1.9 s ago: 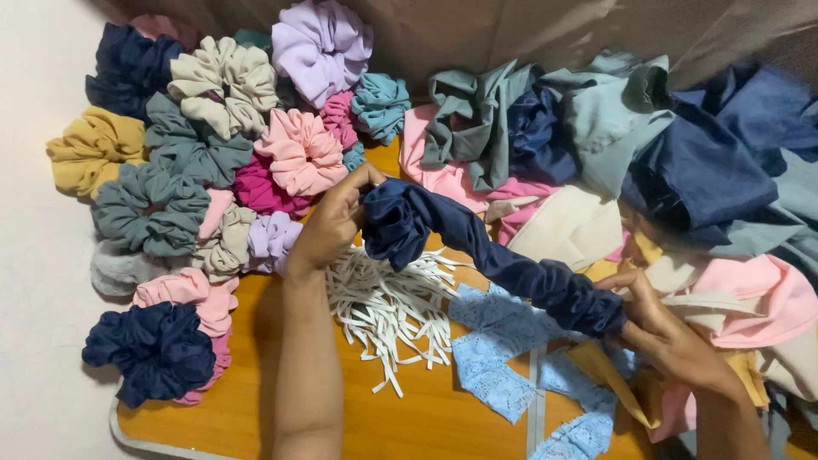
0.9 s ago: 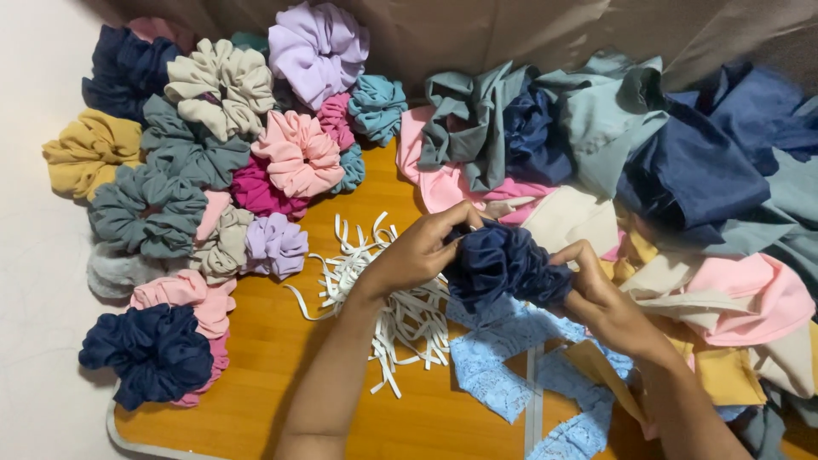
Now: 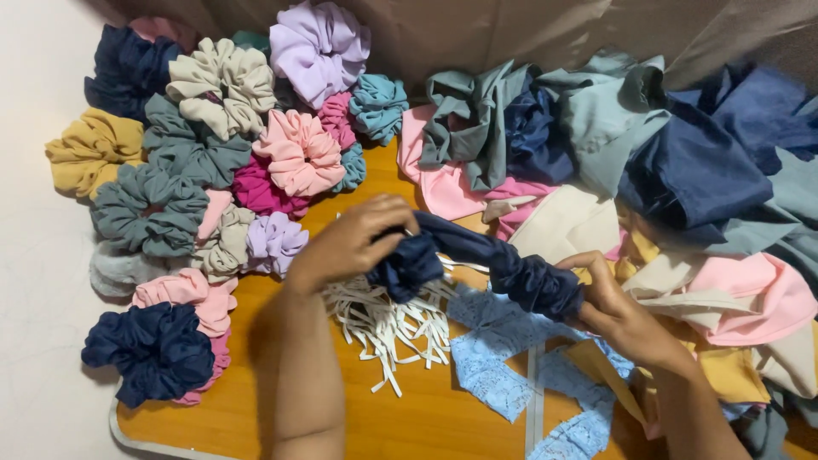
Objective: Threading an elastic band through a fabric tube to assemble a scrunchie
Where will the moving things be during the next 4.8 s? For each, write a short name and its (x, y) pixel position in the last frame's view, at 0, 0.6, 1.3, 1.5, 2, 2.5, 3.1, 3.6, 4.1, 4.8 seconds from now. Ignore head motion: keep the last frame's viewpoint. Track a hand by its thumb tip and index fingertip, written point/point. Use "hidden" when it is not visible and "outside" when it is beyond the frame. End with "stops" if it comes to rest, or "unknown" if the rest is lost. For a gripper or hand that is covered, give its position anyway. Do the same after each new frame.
navy satin fabric tube scrunchie: (473, 256) (499, 297) (489, 259) (487, 288) (492, 277) (482, 250) (464, 239) (466, 244) (482, 282) (495, 274)
left hand: (404, 234)/(417, 236) (476, 273)/(488, 270) (455, 257)/(459, 253) (467, 267)/(488, 261) (474, 269)/(486, 271) (434, 253)/(441, 250) (396, 219)/(416, 215) (408, 227)/(425, 220) (467, 256)/(481, 258) (479, 258)/(494, 256)
right hand: (572, 300)/(559, 272) (573, 307)/(552, 278) (552, 293)/(540, 256) (552, 287)/(540, 250) (546, 276)/(538, 249) (554, 268)/(547, 243) (560, 273)/(555, 249) (565, 277)/(558, 242) (552, 281)/(543, 253) (551, 274)/(543, 246)

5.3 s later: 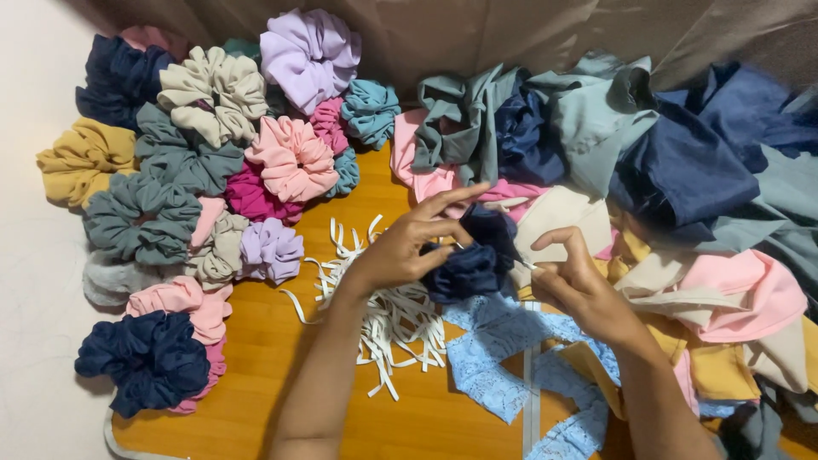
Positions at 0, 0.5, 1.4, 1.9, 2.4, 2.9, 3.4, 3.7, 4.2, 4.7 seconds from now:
navy satin fabric tube scrunchie: (474, 261) (487, 284) (514, 299) (507, 283) (511, 286) (506, 249) (512, 268) (510, 263) (507, 261) (525, 276)
white elastic band: (524, 266) (534, 261) (535, 260) (520, 244) (530, 253) (525, 249) (528, 250) (533, 251) (524, 246) (559, 252)
thin metal wire threading tool: hidden hidden (516, 224) (584, 229) (674, 236) (800, 245) stops
left hand: (455, 252)/(470, 246) (474, 254)/(491, 250) (507, 270)/(520, 269) (487, 261)/(501, 260) (489, 270)/(507, 267) (501, 255)/(507, 259) (503, 262)/(513, 263) (500, 263)/(514, 263) (507, 258)/(513, 263) (514, 260)/(525, 264)
right hand: (542, 272)/(536, 248) (553, 265)/(554, 239) (548, 264)/(544, 242) (799, 240)/(768, 250) (730, 245)/(727, 224) (533, 260)/(543, 243) (558, 266)/(576, 239) (534, 265)/(559, 232) (526, 258)/(522, 244) (550, 251)/(552, 252)

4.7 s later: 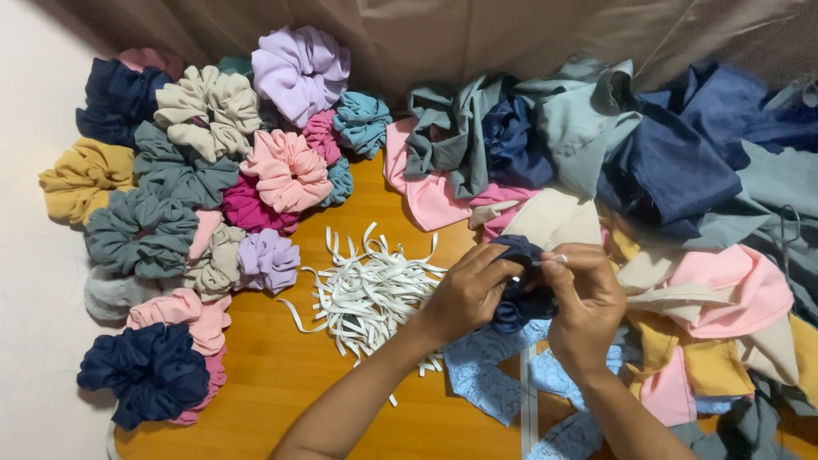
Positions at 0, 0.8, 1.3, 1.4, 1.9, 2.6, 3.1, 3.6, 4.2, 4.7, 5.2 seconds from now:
navy satin fabric tube scrunchie: (520, 284) (505, 285) (502, 291) (501, 291) (511, 294) (537, 327) (509, 342) (511, 361) (488, 313) (513, 325) (494, 336)
white elastic band: (552, 259) (523, 261) (511, 261) (510, 261) (511, 267) (604, 265) (575, 266) (595, 277) (509, 262) (545, 273) (509, 282)
left hand: (509, 268)/(520, 272) (509, 269)/(523, 272) (512, 259)/(505, 240) (510, 259)/(504, 240) (512, 276)/(526, 239) (535, 335)/(544, 287) (545, 296)/(517, 296) (549, 319)/(551, 306) (504, 268)/(510, 256) (520, 282)/(532, 276) (505, 267)/(523, 274)
right hand: (544, 258)/(546, 259) (528, 259)/(526, 258) (519, 264)/(509, 258) (517, 266)/(508, 259) (513, 269)/(508, 266) (676, 223)/(678, 232) (636, 229)/(632, 232) (649, 232)/(645, 234) (526, 283)/(531, 294) (554, 273)/(559, 284) (527, 293)/(522, 264)

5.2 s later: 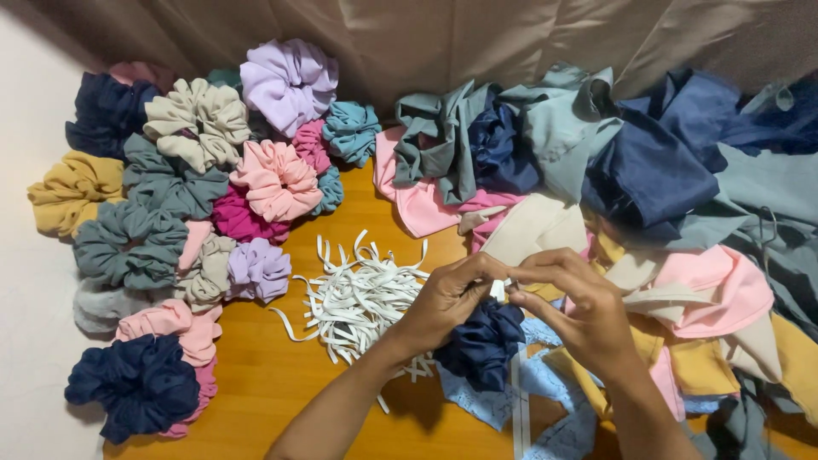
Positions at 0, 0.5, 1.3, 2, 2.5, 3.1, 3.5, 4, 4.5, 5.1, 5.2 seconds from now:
navy satin fabric tube scrunchie: (484, 342) (494, 351) (499, 347) (489, 355) (483, 347) (489, 329) (502, 341) (499, 343) (496, 336) (504, 346) (504, 346)
white elastic band: (498, 289) (511, 301) (515, 290) (511, 291) (513, 291) (508, 288) (508, 286) (505, 283) (505, 281) (512, 284) (513, 283)
left hand: (494, 274)/(512, 280) (506, 296)/(511, 298) (514, 297)/(495, 288) (508, 297)/(499, 289) (508, 297)/(503, 294) (507, 297)/(506, 290) (505, 287)/(507, 283) (498, 285)/(501, 279) (498, 280)/(494, 275) (509, 293)/(507, 288) (510, 294)/(506, 288)
right hand: (516, 300)/(510, 270) (526, 299)/(527, 299) (520, 301)/(531, 298) (520, 313)/(525, 306) (521, 316)/(520, 303) (518, 305)/(518, 295) (520, 293)/(524, 282) (516, 294)/(515, 289) (510, 297)/(502, 271) (516, 303)/(514, 291) (518, 302)/(516, 292)

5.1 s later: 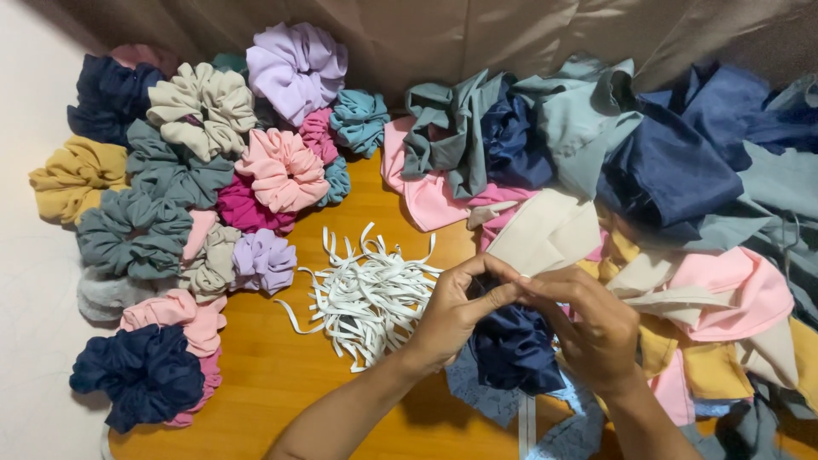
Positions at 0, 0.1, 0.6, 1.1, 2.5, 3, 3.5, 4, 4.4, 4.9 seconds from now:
navy satin fabric tube scrunchie: (514, 342) (514, 343) (514, 329) (503, 309) (478, 294) (469, 311) (473, 308) (461, 315) (460, 312) (458, 307)
white elastic band: (524, 280) (525, 279) (537, 280) (519, 273) (522, 293) (532, 309) (529, 309) (530, 310) (529, 320) (521, 307)
left hand: (521, 288)/(519, 283) (522, 289)/(517, 284) (530, 297)/(519, 281) (514, 278)/(504, 275) (507, 288)/(510, 291) (474, 307)/(506, 299) (491, 304)/(512, 295) (481, 310)/(501, 306) (492, 307)/(501, 310) (482, 301)/(497, 298)
right hand: (527, 299)/(526, 287) (530, 298)/(528, 288) (559, 274)/(553, 268) (507, 292)/(504, 242) (519, 303)/(526, 295) (537, 317)/(546, 319) (524, 320)/(521, 304) (542, 318)/(553, 316) (523, 336)/(519, 311) (514, 310)/(514, 327)

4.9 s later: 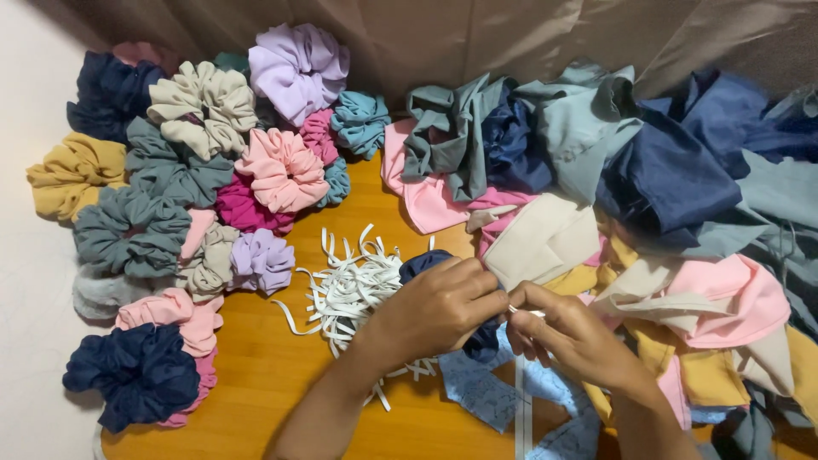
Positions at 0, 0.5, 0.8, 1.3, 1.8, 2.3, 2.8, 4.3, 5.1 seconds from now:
navy satin fabric tube scrunchie: (460, 309) (446, 314) (444, 299) (461, 305) (461, 308) (473, 297) (480, 261) (470, 271) (472, 262)
white elastic band: (523, 310) (520, 309) (508, 286) (512, 284) (504, 291) (505, 265) (508, 238) hidden hidden
left hand: (484, 303)/(499, 300) (468, 305)/(482, 308) (473, 283)/(480, 286) (481, 286)/(482, 287) (489, 288)/(491, 286) (491, 268)/(495, 264) (474, 267)/(463, 219) (446, 224)/(452, 240) (453, 243)/(446, 241)
right hand: (516, 313)/(515, 330) (535, 307)/(551, 327) (538, 287)/(537, 299) (537, 283)/(527, 291) (514, 290)/(525, 311) (500, 278)/(505, 272) (495, 277)/(499, 220) (494, 232)/(490, 225) (498, 255)/(495, 237)

